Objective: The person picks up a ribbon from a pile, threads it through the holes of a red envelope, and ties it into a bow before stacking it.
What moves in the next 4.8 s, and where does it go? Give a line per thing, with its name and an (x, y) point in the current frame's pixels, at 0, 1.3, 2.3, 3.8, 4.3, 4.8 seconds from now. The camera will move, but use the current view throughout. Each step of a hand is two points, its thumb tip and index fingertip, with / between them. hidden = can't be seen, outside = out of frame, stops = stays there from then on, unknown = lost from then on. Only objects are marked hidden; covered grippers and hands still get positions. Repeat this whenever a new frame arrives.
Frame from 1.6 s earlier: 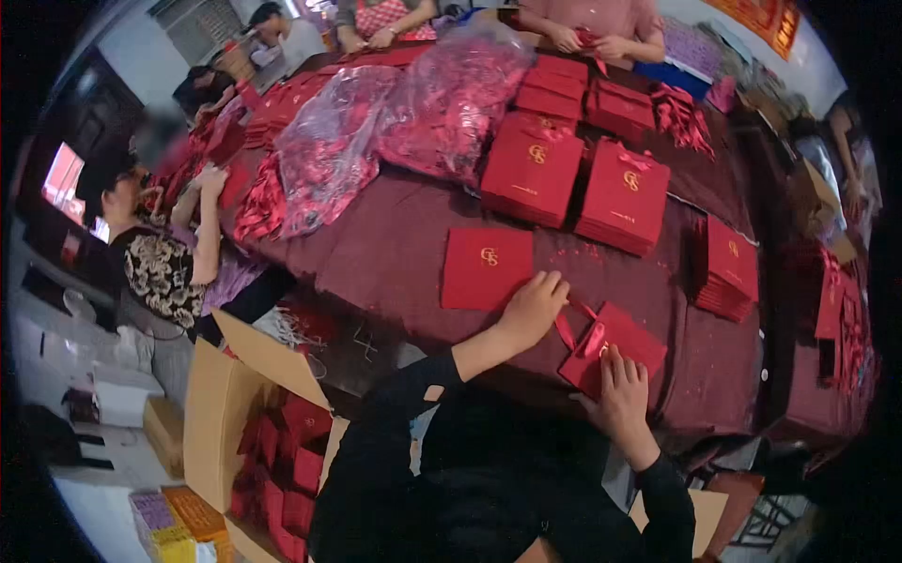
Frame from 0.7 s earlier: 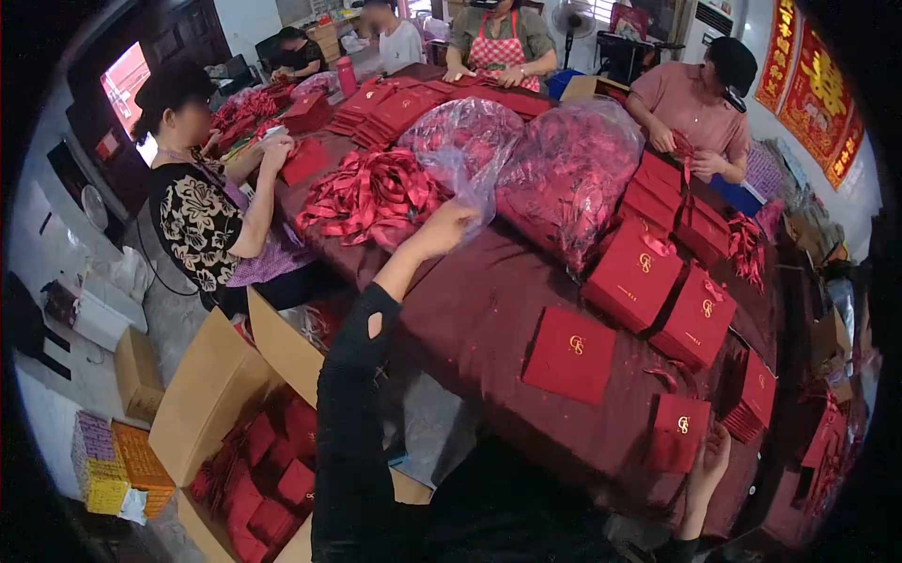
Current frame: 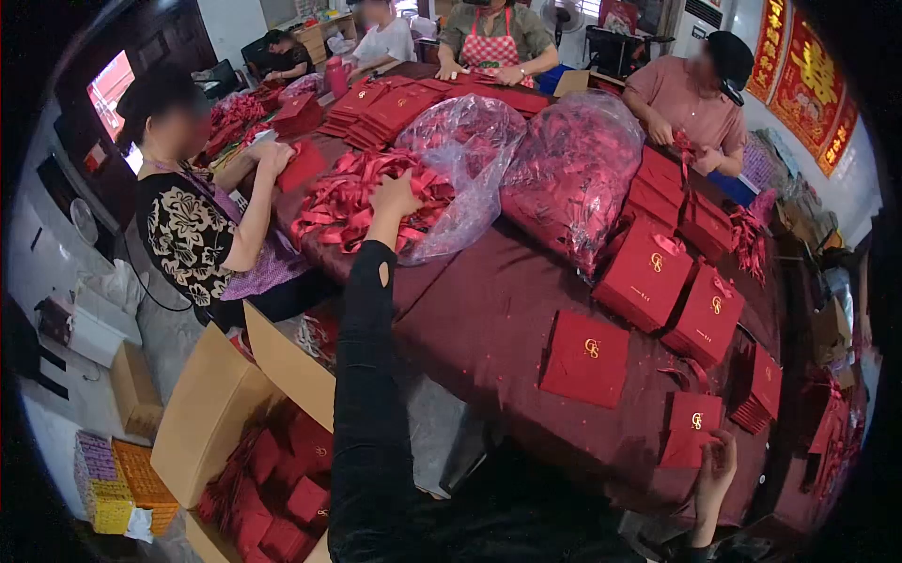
bunch of red satin ribbons: (383, 194) (489, 25) (782, 458) (760, 459) stops
red satin ribbon: hidden hidden hidden (620, 515) (645, 505) (669, 504)
left hand: (422, 204)/(406, 166) outside (767, 464)/(783, 447) (685, 477)/(686, 508) (643, 526)/(631, 532) (663, 506)/(645, 531)
right hand: (708, 449)/(713, 433) (685, 319)/(674, 294) (783, 460)/(779, 452) (653, 530)/(644, 529) (640, 510)/(645, 497) (711, 476)/(704, 468)

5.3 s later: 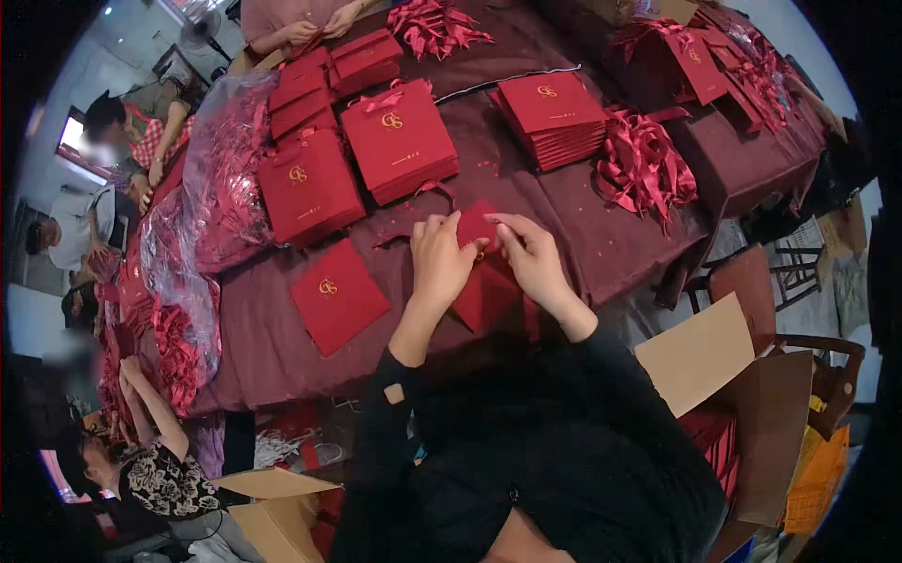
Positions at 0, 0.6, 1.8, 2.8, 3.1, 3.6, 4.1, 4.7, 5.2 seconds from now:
red paper gift bag with gold logo: (483, 270) (479, 277) (483, 280) (499, 290) (487, 289) stops
red satin ribbon: (524, 289) (513, 277) (473, 229) (474, 243) (487, 251) (503, 278) (505, 273) (490, 252) (454, 227)
left hand: (473, 239)/(455, 214) (458, 233)/(460, 222) (464, 234)/(463, 227) (466, 249)/(464, 250) (462, 243)/(466, 244) (460, 241)/(467, 239) (463, 239)/(473, 236) (457, 235)/(463, 234) (428, 203)/(431, 203)
right hand: (498, 228)/(491, 222) (487, 235)/(489, 234) (479, 233)/(482, 231) (476, 246)/(480, 247) (480, 253)/(488, 245) (479, 257)/(488, 248) (483, 249)/(489, 244) (484, 254)/(489, 244) (477, 264)/(487, 249)

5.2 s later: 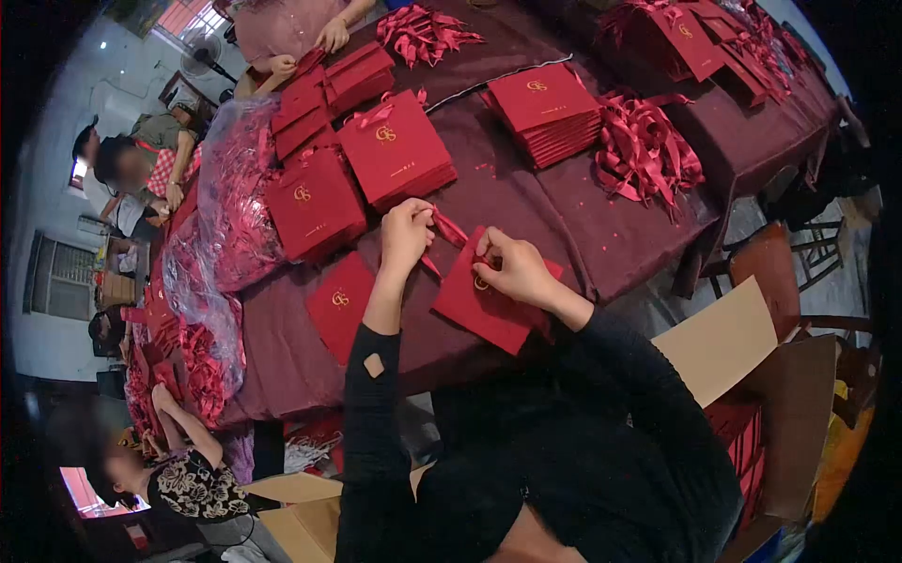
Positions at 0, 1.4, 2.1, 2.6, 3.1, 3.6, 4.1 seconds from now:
red paper gift bag with gold logo: (492, 291) (493, 279) (497, 275) (498, 272) (503, 276) stops
red satin ribbon: (454, 232) (487, 266) (486, 260) (486, 260) (484, 264) (488, 272) (428, 285)
left hand: (427, 211)/(431, 210) (444, 293)/(435, 279) (445, 298)/(439, 283) (443, 296)/(437, 279) (441, 294)/(450, 284) (446, 297)/(446, 294) (362, 271)/(365, 275)
right hand: (477, 268)/(486, 252) (496, 287)/(488, 293) (457, 291)/(463, 284) (453, 291)/(463, 287) (463, 303)/(465, 294) (459, 310)/(476, 293) (464, 319)/(477, 299)

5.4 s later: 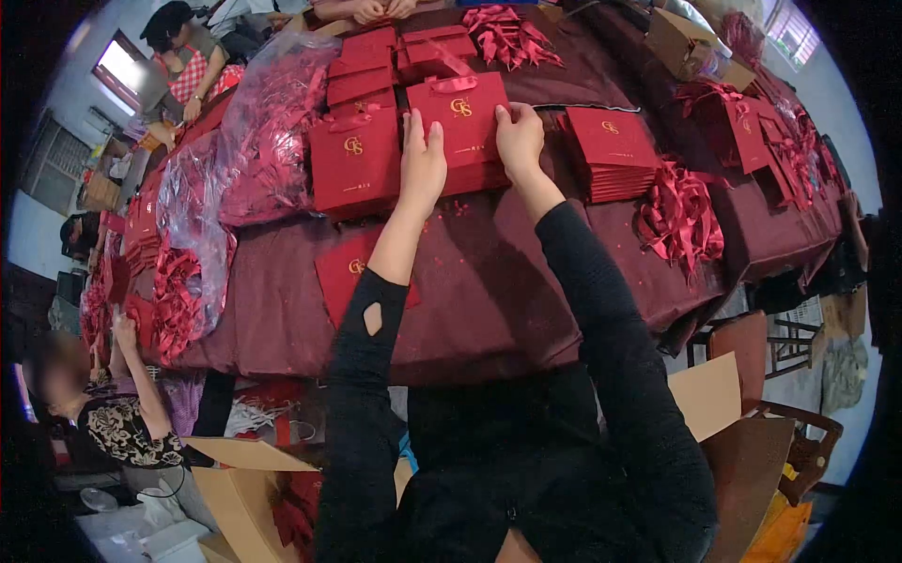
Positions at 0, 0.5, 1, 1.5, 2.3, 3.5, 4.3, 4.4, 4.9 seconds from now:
red paper gift bag with gold logo: (359, 277) (359, 277) (359, 277) (413, 304) (466, 287) (475, 297) (507, 315) stops
red satin ribbon: hidden hidden hidden hidden hidden hidden (550, 302) (541, 302) (514, 276)
left hand: (433, 122)/(414, 110) (433, 139)/(407, 116) (447, 144)/(406, 111) (465, 334)/(429, 291) (441, 306)/(451, 280) (496, 275)/(469, 252) (486, 280)/(489, 271) (483, 282)/(483, 269) (497, 276)/(497, 265)
right hand: (499, 108)/(508, 107) (502, 114)/(513, 104) (511, 117)/(519, 110) (486, 296)/(488, 276) (612, 287)/(616, 266) unknown

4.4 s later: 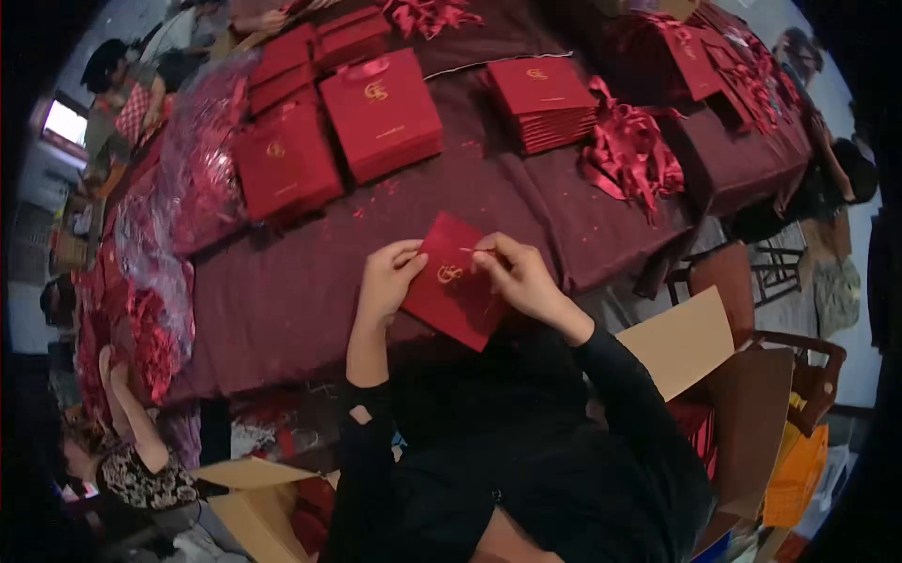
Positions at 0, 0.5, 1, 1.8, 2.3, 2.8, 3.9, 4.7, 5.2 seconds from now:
red paper gift bag with gold logo: (458, 281) (456, 281) (467, 287) (462, 289) (469, 291) (466, 288) (471, 287) (456, 255) (465, 253)
red satin ribbon: (483, 267) (451, 245) (441, 247) (438, 235) (439, 242) (413, 235) (437, 238) (528, 288) (454, 245)
left hand: (424, 257)/(423, 244) (435, 248)/(434, 237) (429, 247)/(428, 234) (427, 243)/(429, 231) (427, 252)/(434, 255) (378, 217)/(384, 227) (433, 304)/(413, 291) (430, 282)/(401, 270) (410, 282)/(406, 269)
right hand: (476, 258)/(476, 255) (453, 248)/(461, 246) (445, 245)/(456, 248) (435, 251)/(441, 248) (442, 252)/(449, 246) (446, 259)/(459, 259) (439, 252)/(458, 252) (564, 323)/(548, 339) (481, 290)/(471, 290)

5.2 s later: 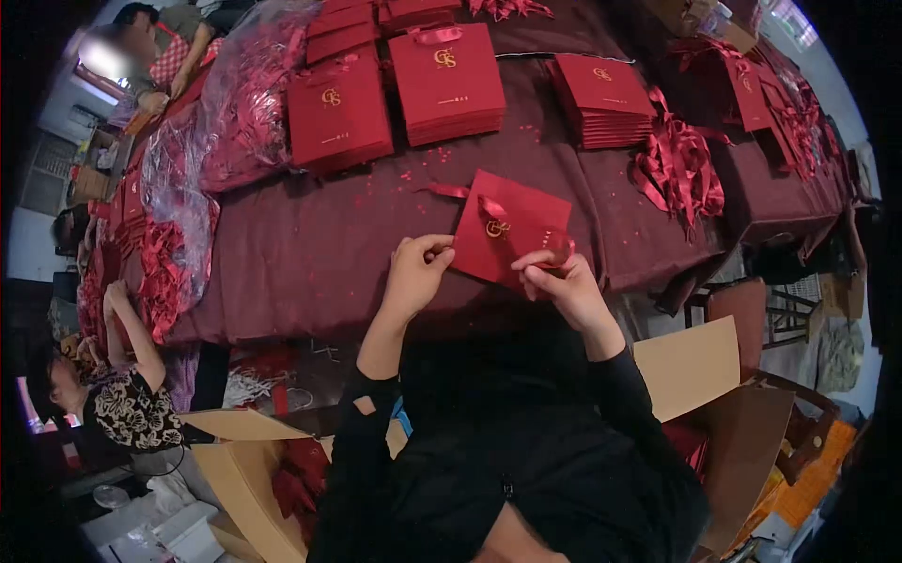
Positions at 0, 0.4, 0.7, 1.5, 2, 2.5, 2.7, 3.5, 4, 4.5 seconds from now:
red paper gift bag with gold logo: (512, 232) (513, 232) (512, 232) (515, 232) (512, 233) (511, 232) (514, 231) (513, 232) (514, 236) (507, 259)
red satin ribbon: (507, 221) (511, 217) (515, 212) (486, 211) (480, 220) (492, 213) (492, 222) (480, 208) (457, 230) (438, 251)
left hand: (451, 252)/(449, 238) (458, 255)/(451, 242) (459, 255)/(451, 242) (458, 258)/(453, 246) (453, 263)/(453, 247) (453, 253)/(457, 243) (432, 245)/(433, 239) (442, 211)/(440, 191) (424, 185)/(426, 182) (416, 199)/(414, 191)
right hand: (527, 270)/(516, 269) (491, 244)/(491, 240) (491, 244)/(494, 245) (473, 246)/(477, 242) (469, 247)/(479, 241) (463, 254)/(477, 241) (474, 239)/(492, 228) (486, 220)/(504, 216) (476, 259)/(500, 226) (499, 317)/(491, 289)

